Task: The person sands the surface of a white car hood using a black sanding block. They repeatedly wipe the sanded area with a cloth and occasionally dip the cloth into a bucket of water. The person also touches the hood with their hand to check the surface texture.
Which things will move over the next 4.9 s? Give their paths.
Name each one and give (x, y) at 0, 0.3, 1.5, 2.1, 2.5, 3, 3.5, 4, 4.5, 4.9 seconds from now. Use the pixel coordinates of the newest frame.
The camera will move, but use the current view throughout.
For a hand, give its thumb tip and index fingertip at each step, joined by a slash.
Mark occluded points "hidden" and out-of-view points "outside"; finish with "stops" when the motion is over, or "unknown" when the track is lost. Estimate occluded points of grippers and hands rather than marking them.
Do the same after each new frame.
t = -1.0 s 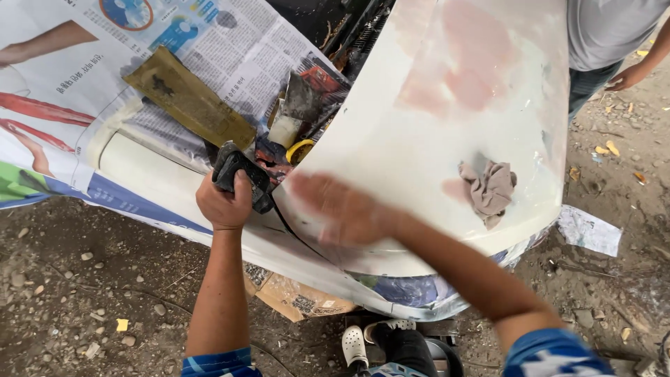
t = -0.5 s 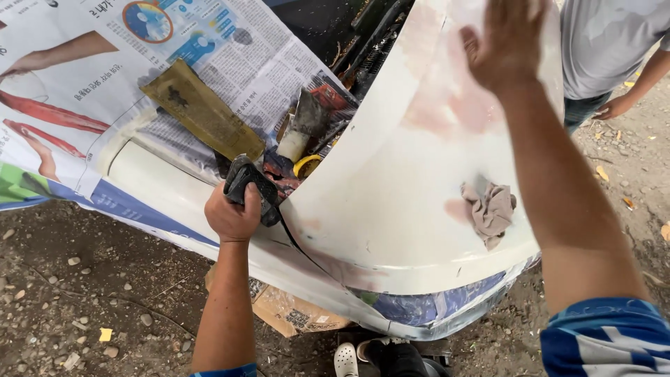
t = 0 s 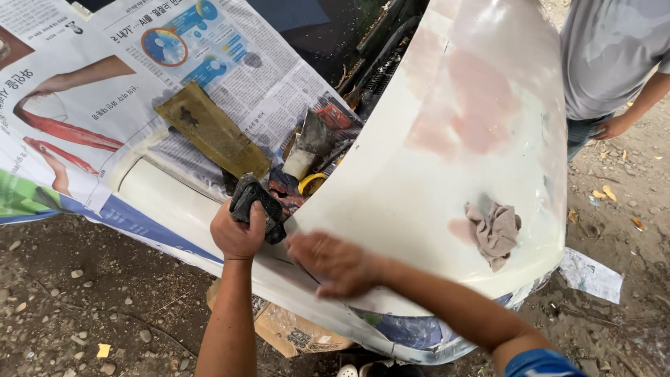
black sanding block: (258, 207) (256, 207) (258, 202) (254, 199) (254, 200) (255, 204) (254, 202) (249, 201) (247, 203) (237, 215)
left hand: (256, 202)/(249, 208) (256, 202)/(251, 210) (258, 196)/(250, 193) (252, 194)/(247, 193) (253, 197)/(246, 199) (254, 199)/(248, 199) (250, 198)/(246, 199) (244, 197)/(241, 198) (242, 196)/(238, 203) (231, 210)/(225, 212)
right hand: (320, 284)/(298, 241) (401, 140)/(392, 103) outside (366, 294)/(362, 286) (318, 251)/(325, 205) (364, 155)/(390, 133) (402, 154)/(423, 135) (390, 221)/(412, 189) (384, 276)/(380, 233) (386, 220)/(384, 183)

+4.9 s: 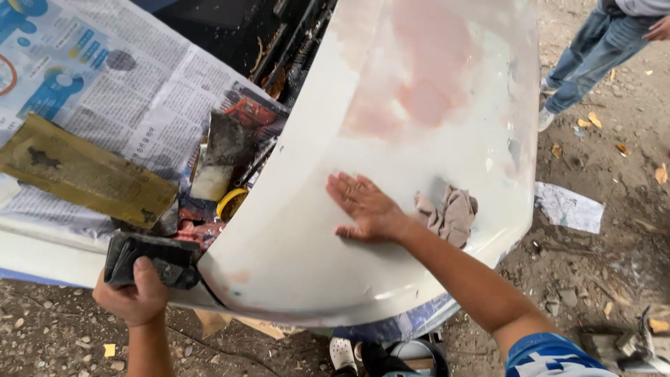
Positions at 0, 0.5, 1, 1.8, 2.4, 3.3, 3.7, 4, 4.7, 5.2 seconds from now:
black sanding block: (153, 261) (150, 260) (147, 260) (151, 261) (149, 260) (153, 257) (156, 262) (156, 277) (159, 252) (152, 255)
crumpled beige cloth: (450, 216) (450, 216) (450, 216) (450, 216) (450, 216) (425, 212) (307, 184) (333, 59) (261, 163) (455, 220)
left hand: (139, 261)/(139, 259) (135, 259)/(137, 258) (133, 257)/(133, 256) (137, 262)/(133, 259) (137, 263)/(123, 262) (139, 256)/(141, 251) (144, 260)/(144, 259) (145, 275)/(144, 272) (151, 253)/(142, 247) (138, 255)/(139, 246)
right hand: (335, 229)/(330, 182) (340, 180)/(360, 140) (345, 195)/(358, 162) (343, 118)/(356, 83) (360, 199)/(382, 160) (411, 220)/(424, 199) (302, 180)/(313, 179) (329, 59)/(336, 52) (274, 172)/(258, 163) (447, 222)/(453, 205)

